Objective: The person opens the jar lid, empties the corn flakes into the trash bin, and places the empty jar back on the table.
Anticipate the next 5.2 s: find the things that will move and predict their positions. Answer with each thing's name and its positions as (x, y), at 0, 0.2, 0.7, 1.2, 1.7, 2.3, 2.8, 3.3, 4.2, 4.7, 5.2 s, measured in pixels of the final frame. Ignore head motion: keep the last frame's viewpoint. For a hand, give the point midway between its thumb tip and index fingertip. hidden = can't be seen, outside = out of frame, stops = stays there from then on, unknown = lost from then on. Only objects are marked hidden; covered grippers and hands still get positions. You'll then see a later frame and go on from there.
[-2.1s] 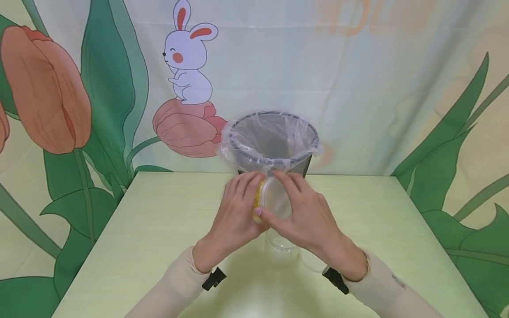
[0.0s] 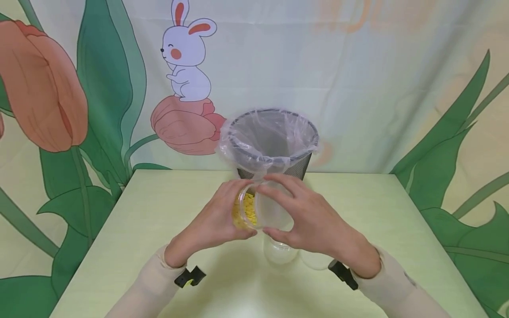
clear plastic jar: (246, 208) (239, 202) (213, 186) (206, 182) (206, 183) (207, 186) (210, 188) (208, 189) (206, 185) stops
round translucent jar lid: (274, 207) (275, 206) (264, 214) (243, 224) (234, 228) (233, 240) (236, 245) stops
left hand: (249, 202) (240, 198) (215, 183) (208, 180) (207, 179) (208, 182) (210, 185) (209, 186) (207, 182) stops
right hand: (255, 205) (256, 202) (247, 208) (229, 219) (222, 221) (219, 231) (222, 235) (225, 237) (217, 227) (226, 216) (247, 202)

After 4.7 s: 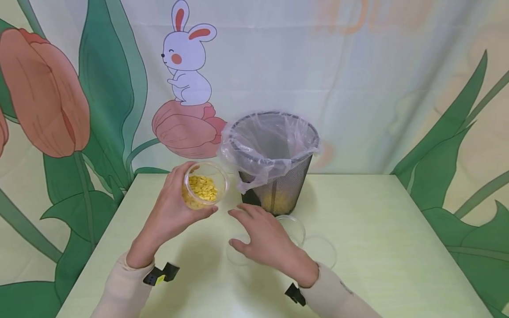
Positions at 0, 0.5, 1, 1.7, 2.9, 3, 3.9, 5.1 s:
clear plastic jar: (204, 185) (206, 185) (210, 182) (218, 170) (219, 157) (221, 155) (226, 128) (238, 104)
left hand: (206, 184) (208, 183) (211, 180) (221, 169) (220, 158) (222, 155) (226, 130) (237, 110)
right hand: (228, 219) (249, 204) (277, 178) (300, 136) stops

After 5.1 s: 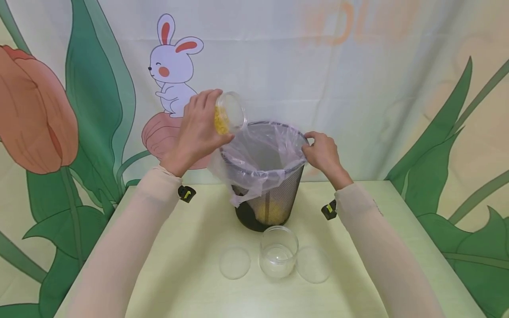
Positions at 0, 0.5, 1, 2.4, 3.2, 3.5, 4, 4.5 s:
clear plastic jar: (226, 114) (231, 112) (237, 114) (241, 116) (242, 118) stops
left hand: (225, 120) (230, 118) (235, 119) (239, 122) stops

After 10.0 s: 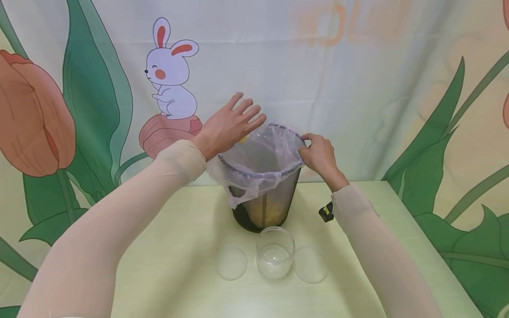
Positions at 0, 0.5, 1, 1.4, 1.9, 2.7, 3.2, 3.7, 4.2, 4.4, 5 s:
clear plastic jar: (244, 121) (246, 122) (248, 122) (248, 119) (252, 120) (253, 120) (254, 119) (254, 114) (249, 115) (246, 114) (243, 108)
left hand: (246, 129) (246, 131) (246, 134) (248, 134) (251, 137) (253, 137) (254, 136) (254, 133) (249, 134) (247, 133) (246, 119)

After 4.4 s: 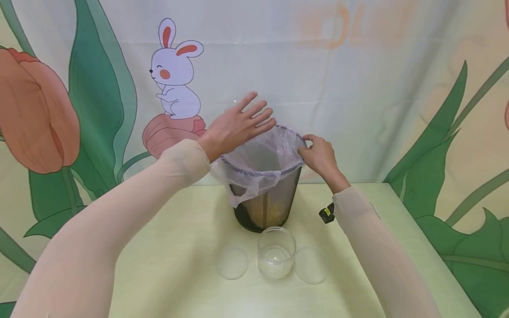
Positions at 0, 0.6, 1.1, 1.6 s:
clear plastic jar: (249, 115) (246, 108) (242, 105) (244, 104)
left hand: (249, 133) (249, 119) (244, 111) (239, 112)
right hand: (291, 144) (291, 142) (298, 139) (296, 134)

